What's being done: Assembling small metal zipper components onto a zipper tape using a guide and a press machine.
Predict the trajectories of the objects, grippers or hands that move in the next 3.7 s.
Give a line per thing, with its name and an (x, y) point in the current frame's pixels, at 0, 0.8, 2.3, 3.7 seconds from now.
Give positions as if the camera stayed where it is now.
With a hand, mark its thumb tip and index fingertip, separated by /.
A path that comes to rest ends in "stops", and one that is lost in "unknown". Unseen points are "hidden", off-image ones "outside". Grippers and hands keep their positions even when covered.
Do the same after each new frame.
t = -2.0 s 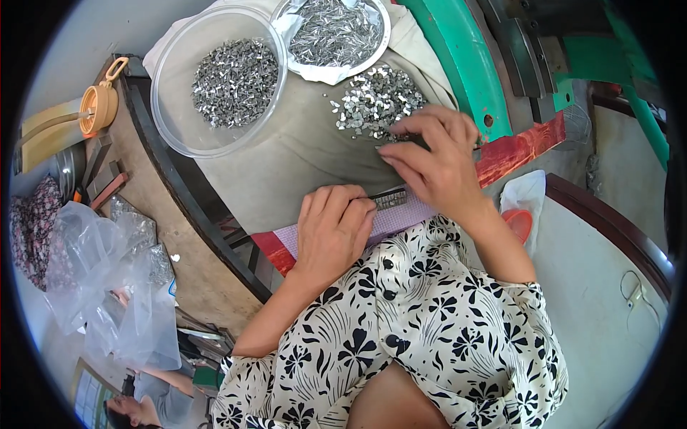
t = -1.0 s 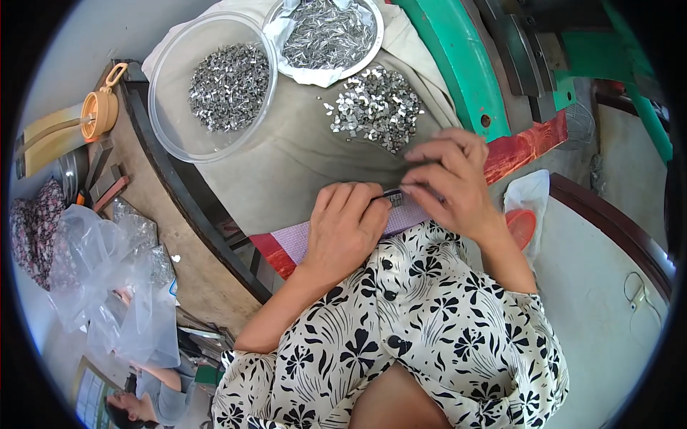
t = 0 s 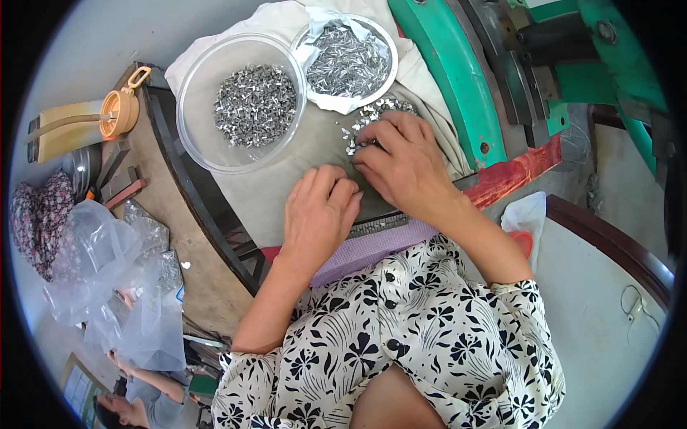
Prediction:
left hand: (352, 199)/(348, 191) (382, 231)/(376, 223) (374, 238)/(374, 223) (374, 237)/(370, 222)
right hand: (367, 169)/(364, 159) (380, 174)/(383, 166) (409, 228)/(406, 219) (409, 231)/(404, 223)

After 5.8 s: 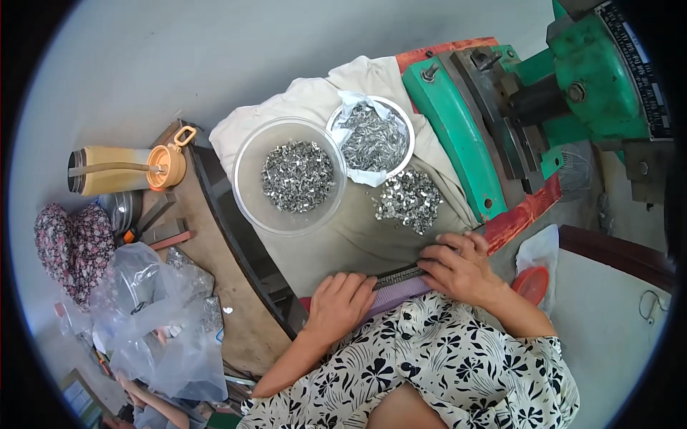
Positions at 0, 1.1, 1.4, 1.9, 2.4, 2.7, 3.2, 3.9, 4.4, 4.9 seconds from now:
pinch of thin metal pins: hidden hidden hidden (379, 132) (389, 122) (386, 121) (382, 130) (379, 246) (369, 255) (353, 263)
left hand: (370, 295)/(371, 279) (386, 272)/(382, 258) (392, 270)/(390, 257) (362, 176)/(360, 157) (383, 131)/(381, 123) (377, 130)/(372, 127) (378, 147)/(375, 133) (370, 280)/(367, 261) (358, 281)/(352, 268) (358, 279)/(353, 270)
right hand: (427, 276)/(425, 262) (377, 154)/(375, 150) (370, 156)/(369, 152) (380, 138)/(376, 135) (394, 119)/(382, 121) (393, 120)/(378, 122) (387, 127)/(379, 129) (385, 248)/(385, 242) (375, 255)/(376, 249) (360, 265)/(363, 258)

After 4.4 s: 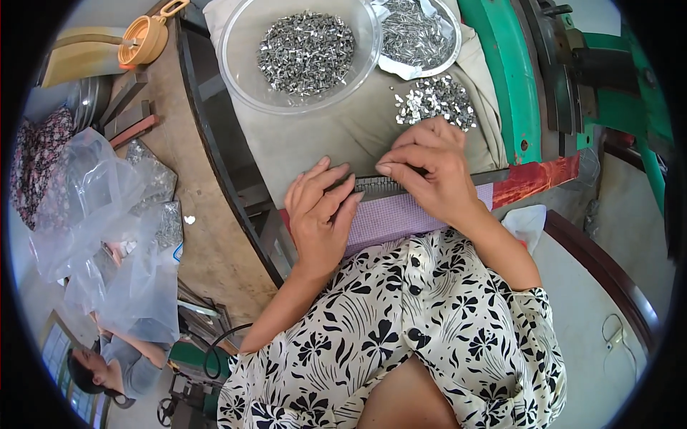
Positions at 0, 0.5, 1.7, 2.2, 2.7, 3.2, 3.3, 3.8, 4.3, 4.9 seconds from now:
pinch of thin metal pins: (378, 168) (355, 176) (365, 177) (366, 176) (379, 174) (392, 174) (391, 174) (411, 173) (374, 175) (423, 171)
right hand: (385, 170)/(387, 163) (363, 179)/(369, 172) (372, 180)/(377, 170) (377, 180)/(383, 169) (387, 180)/(393, 169) (400, 181)/(404, 166) (400, 180)/(404, 165) (417, 179)/(418, 167) (381, 179)/(390, 168) (428, 175)/(430, 167)

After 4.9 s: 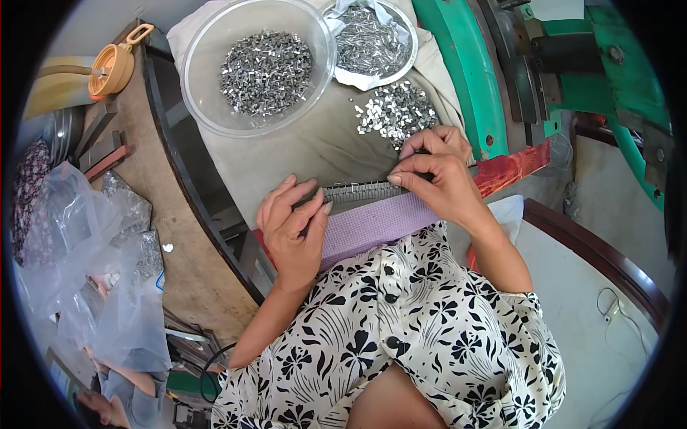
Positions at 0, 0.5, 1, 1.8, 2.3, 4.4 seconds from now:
pinch of thin metal pins: (390, 178) (374, 181) (393, 181) hidden hidden hidden
right hand: (395, 181)/(396, 173) (383, 187)/(390, 176) (398, 184)/(399, 175) (376, 183)/(377, 174) (358, 189)/(360, 180) (462, 190)/(470, 167)

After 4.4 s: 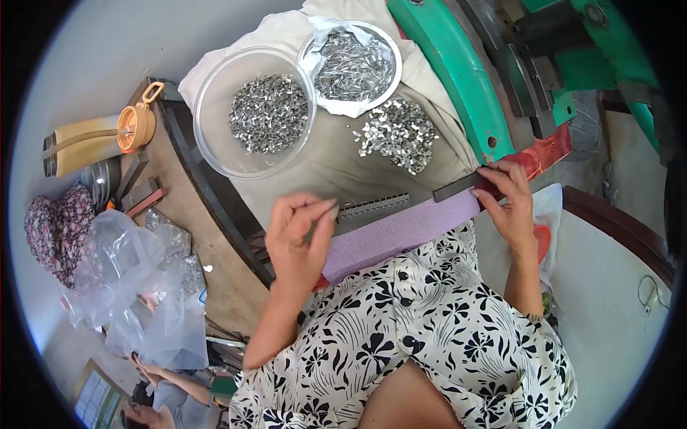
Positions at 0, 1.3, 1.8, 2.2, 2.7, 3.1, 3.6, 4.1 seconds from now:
slotted metal guide strip: (374, 208) (378, 208) (378, 209) (378, 210) (384, 218) (386, 217) stops
flat dark metal bar: (459, 186) (436, 181) (419, 171) (419, 171) (419, 171) (419, 171) (419, 171) (406, 168)
left hand: (333, 214)/(329, 201) (345, 233)/(336, 221) (344, 234)/(336, 222) (344, 235)/(335, 222) (349, 239)/(342, 227) (350, 240)/(342, 226) unknown
right hand: (477, 194)/(482, 169) (454, 193)/(460, 177) (423, 209)/(425, 189) (414, 214)/(414, 193) (423, 222)/(424, 204) (416, 224)/(412, 214) (411, 224)/(405, 213) (409, 196)/(401, 188)

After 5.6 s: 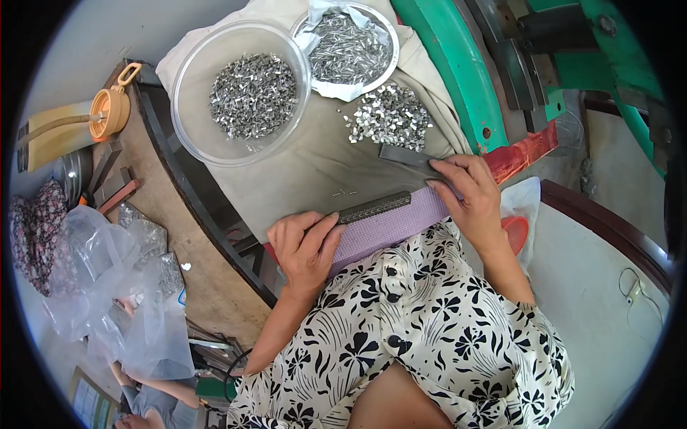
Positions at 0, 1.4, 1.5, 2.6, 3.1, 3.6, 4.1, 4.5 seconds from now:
slotted metal guide strip: (375, 207) (376, 207) (375, 206) (359, 203) (369, 213) (440, 169) (539, 116) (533, 125)
flat dark metal bar: (413, 159) (400, 188) (397, 191) (365, 211) (373, 219) (450, 178) (543, 122) (540, 130)
left hand: (340, 231)/(333, 217) (341, 228)/(335, 213) (341, 228)/(334, 213) (337, 223)/(326, 222) (337, 240)/(333, 220) (395, 179)/(407, 161) (520, 85)/(528, 79) (521, 104)/(520, 98)
right hand: (434, 184)/(436, 166) (426, 192)/(426, 172) (423, 195)/(422, 175) (399, 214)/(392, 193) (403, 217)/(405, 200) (463, 190)/(477, 173) (536, 151)/(550, 145) (527, 156)/(540, 149)

